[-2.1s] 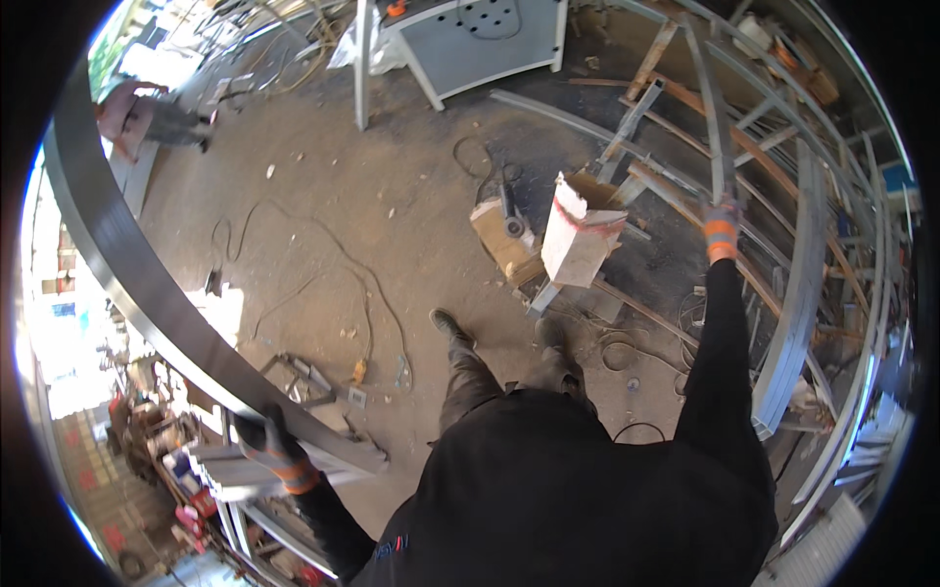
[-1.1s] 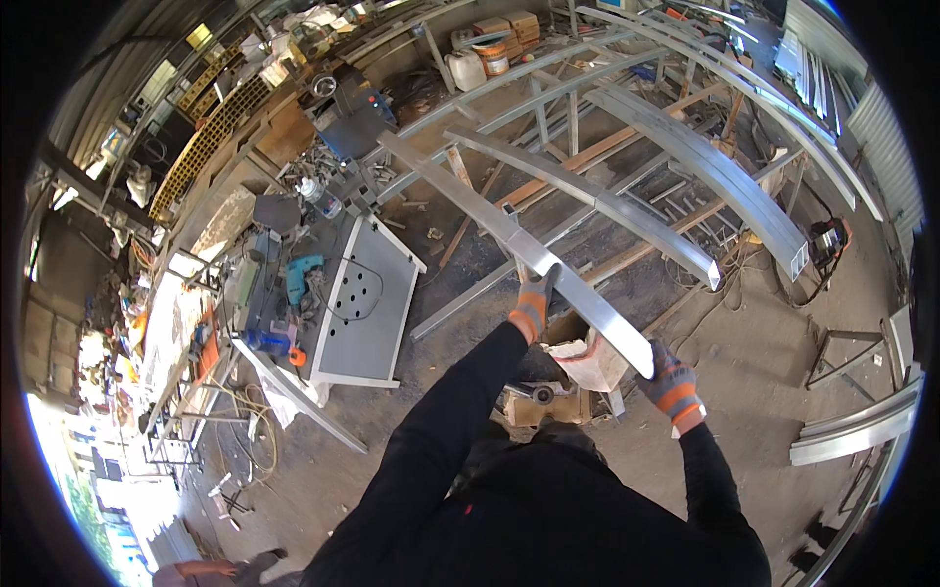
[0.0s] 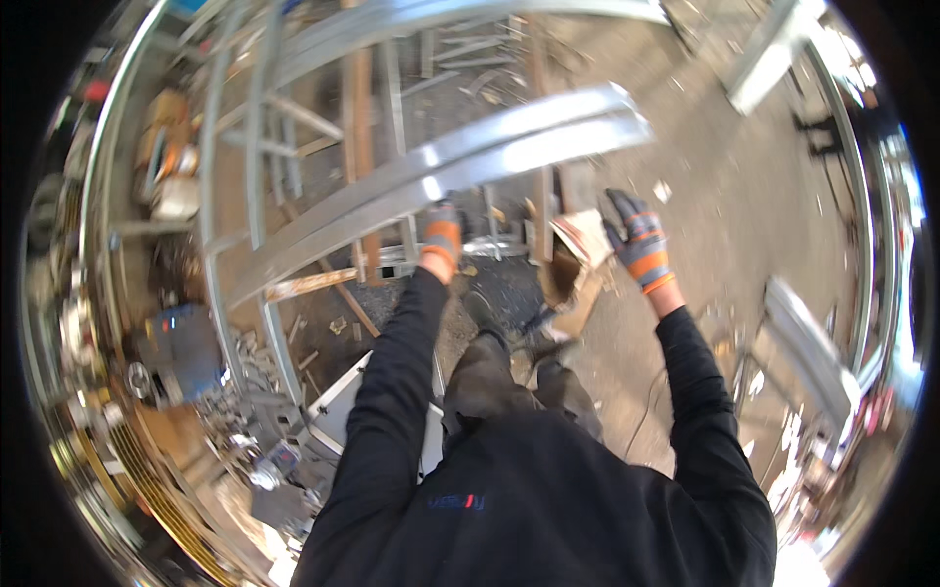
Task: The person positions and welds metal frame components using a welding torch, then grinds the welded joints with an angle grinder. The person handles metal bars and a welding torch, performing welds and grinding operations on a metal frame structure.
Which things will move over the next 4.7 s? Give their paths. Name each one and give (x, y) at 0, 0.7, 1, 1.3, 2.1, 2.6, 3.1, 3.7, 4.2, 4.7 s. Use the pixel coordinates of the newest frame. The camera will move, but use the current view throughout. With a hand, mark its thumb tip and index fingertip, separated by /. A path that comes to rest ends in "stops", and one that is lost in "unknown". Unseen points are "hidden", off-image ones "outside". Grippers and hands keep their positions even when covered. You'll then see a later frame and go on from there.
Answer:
curved silver metal tube: (473, 167) (502, 157) (516, 151) (535, 145) (410, 192) (410, 174) (457, 151) (457, 151) (457, 151) (427, 156)
angle grinder: (540, 320) (547, 317) (547, 317) (528, 358) (650, 364) (608, 348) (673, 291) (651, 214) (689, 193) (669, 210)
left hand: (447, 198)/(453, 205) (546, 246)/(565, 226) (543, 258)/(556, 233) (565, 252)/(569, 233) (418, 214)/(414, 155) (418, 185)/(409, 137) (608, 330)/(606, 319) (665, 263)/(665, 254) (676, 270)/(661, 226) (448, 186)/(435, 164)
right hand: (608, 227)/(611, 197) (534, 323)/(546, 330) (537, 316)/(541, 317) (526, 365)/(525, 362) (632, 387)/(636, 355) (589, 395)/(589, 367) (670, 328)/(652, 269) (631, 344)/(686, 276) (666, 234)/(681, 202) (642, 233)/(651, 225)

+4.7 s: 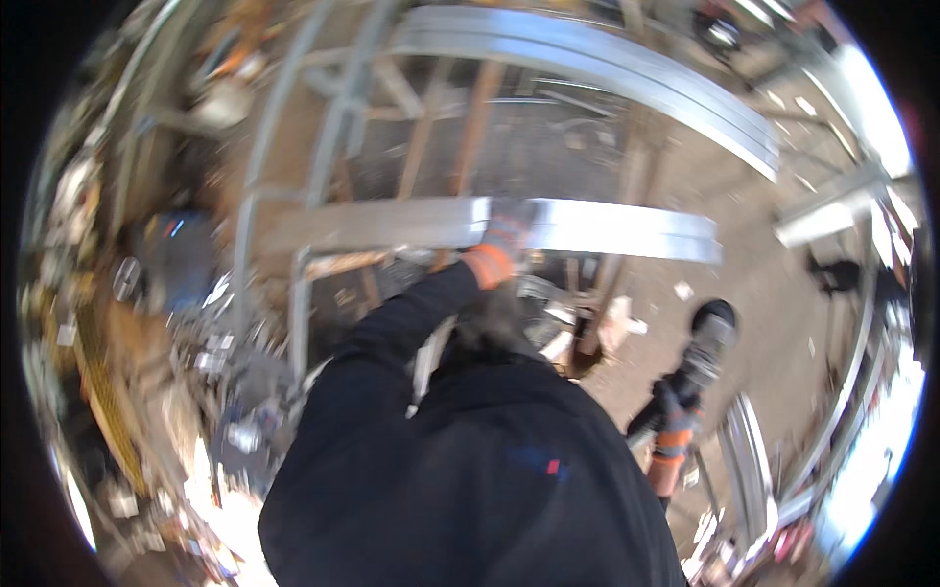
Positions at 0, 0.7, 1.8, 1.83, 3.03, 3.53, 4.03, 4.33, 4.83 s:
curved silver metal tube: (526, 235) (558, 237) (558, 197) (558, 198) (557, 189) (541, 188) (548, 197) (586, 246) (588, 255)
curved silver metal tube: (526, 211) (557, 164) stops
angle grinder: (690, 370) (659, 386) (652, 392) (651, 392) (652, 373) (648, 382) (645, 385) (640, 381) (605, 329)
left hand: (525, 259)/(522, 232) (528, 178)/(519, 145) (526, 215)/(528, 182) (525, 215)/(527, 182) (514, 173)/(526, 148) (502, 189)/(512, 159) (509, 198)/(524, 169) (547, 252)/(561, 224) (529, 273)/(533, 239)
right hand: (664, 382)/(673, 376) (630, 398)/(646, 391) (618, 409)/(631, 401) (617, 408)/(631, 401) (617, 395)/(631, 384) (614, 401)/(629, 393) (610, 402)/(630, 392) (608, 404)/(629, 386) (591, 348)/(601, 337)

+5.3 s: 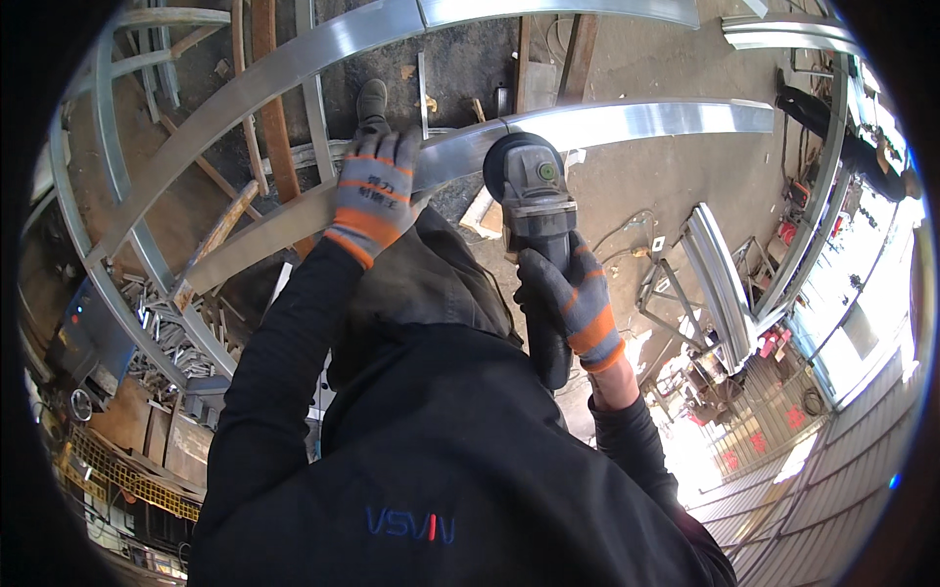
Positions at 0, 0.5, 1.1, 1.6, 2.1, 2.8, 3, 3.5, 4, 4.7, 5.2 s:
curved silver metal tube: (507, 136) (509, 135) (511, 135) (510, 135) (511, 135) (510, 137) (510, 137) (510, 135) (512, 136) (534, 124) (529, 111)
angle grinder: (539, 235) (530, 225) (543, 228) (536, 222) (538, 224) (547, 248) (538, 249) (544, 243) (541, 232) (581, 280) (563, 221)
left hand: (421, 186)/(405, 132) (404, 200)/(384, 153) (406, 199)/(383, 151) (404, 199)/(384, 152) (405, 197)/(388, 152) (405, 196)/(383, 152) (406, 195)/(383, 150) (404, 196)/(381, 148) (405, 197)/(383, 150) (420, 187)/(402, 136) (402, 183)/(381, 125)
right hand: (527, 263)/(533, 244) (521, 259)/(529, 243) (530, 255)/(537, 239) (525, 258)/(533, 238) (528, 255)/(535, 235) (534, 279)/(541, 255) (525, 279)/(536, 250) (530, 275)/(536, 253) (530, 272)/(538, 249) (567, 320)/(571, 282) (547, 253)/(551, 229)

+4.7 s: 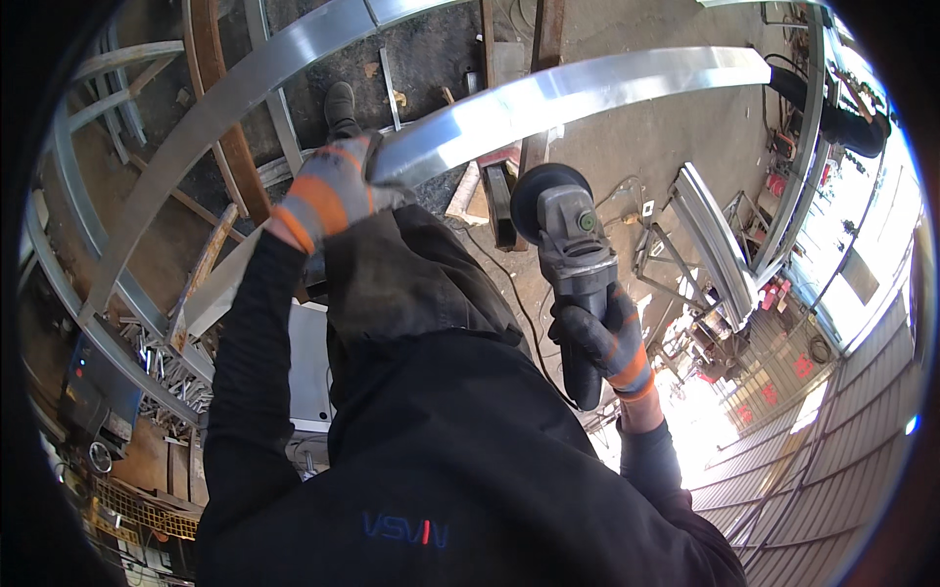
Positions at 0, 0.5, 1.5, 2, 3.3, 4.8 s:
angle grinder: (576, 271) (551, 213) (542, 188) (547, 187) (540, 231) (533, 219)
left hand: (396, 194)/(370, 142) (377, 192)/(346, 135) (378, 187)/(347, 135) (376, 187)/(346, 141) (541, 346)/(540, 277) (555, 335)/(547, 272)
right hand: (566, 316)/(566, 274) (537, 250)/(538, 222) (532, 223)/(535, 191) (535, 220)/(537, 199) (530, 285)/(528, 249) (525, 270)/(531, 221)

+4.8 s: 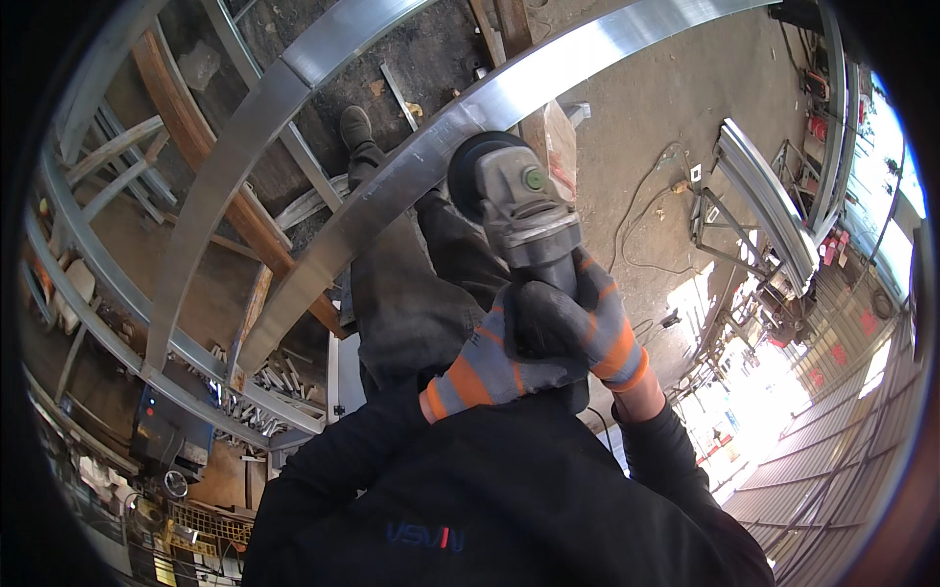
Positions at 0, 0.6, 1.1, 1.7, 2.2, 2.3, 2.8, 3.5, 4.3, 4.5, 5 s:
curved silver metal tube: (473, 114) (473, 114) (479, 113) (478, 109) (475, 110) (477, 108) (473, 109) (474, 115) (455, 118) stops
angle grinder: (535, 245) (524, 238) (536, 229) (544, 229) (533, 216) (532, 224) (543, 223) (595, 268) (526, 235) (526, 240) (519, 212)
left hand: (572, 368)/(561, 298) (372, 236)/(331, 198) (375, 236)/(333, 202) (374, 239)/(332, 201) (374, 239)/(334, 200) (374, 239)/(334, 200) (375, 237)/(332, 202) (377, 236)/(332, 195) (368, 240)/(335, 204) (370, 242)/(337, 209) (372, 243)/(337, 213)
right hand: (528, 307)/(533, 248) (520, 291)/(523, 244) (535, 281)/(536, 239) (536, 269)/(539, 225) (530, 259)/(536, 214) (528, 261)/(535, 211) (526, 257)/(537, 212) (595, 301)/(588, 271) (520, 283)/(526, 242) (516, 274)/(523, 233) (515, 260)/(523, 216)

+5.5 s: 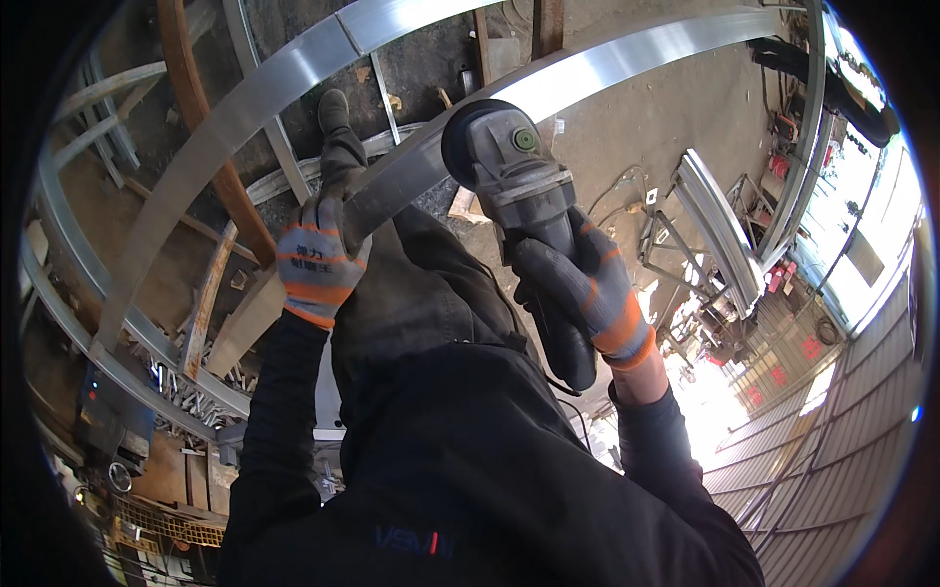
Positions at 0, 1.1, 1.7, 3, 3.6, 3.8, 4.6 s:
curved silver metal tube: (482, 114) (482, 90) (488, 69) stops
angle grinder: (532, 216) (638, 316) (546, 234) (509, 210) (509, 187) (518, 177) (519, 170)
left hand: (362, 230)/(333, 194) (383, 213)/(369, 153) (539, 348)/(532, 280) (527, 344)/(524, 251) (524, 333)/(522, 236) (524, 329)/(541, 226) (530, 314)/(538, 233)
right hand: (531, 263)/(533, 218) (619, 358)/(627, 309) (531, 300)/(544, 236) (503, 267)/(510, 225) (508, 260)/(517, 206) (512, 245)/(513, 193) (523, 218)/(519, 183)

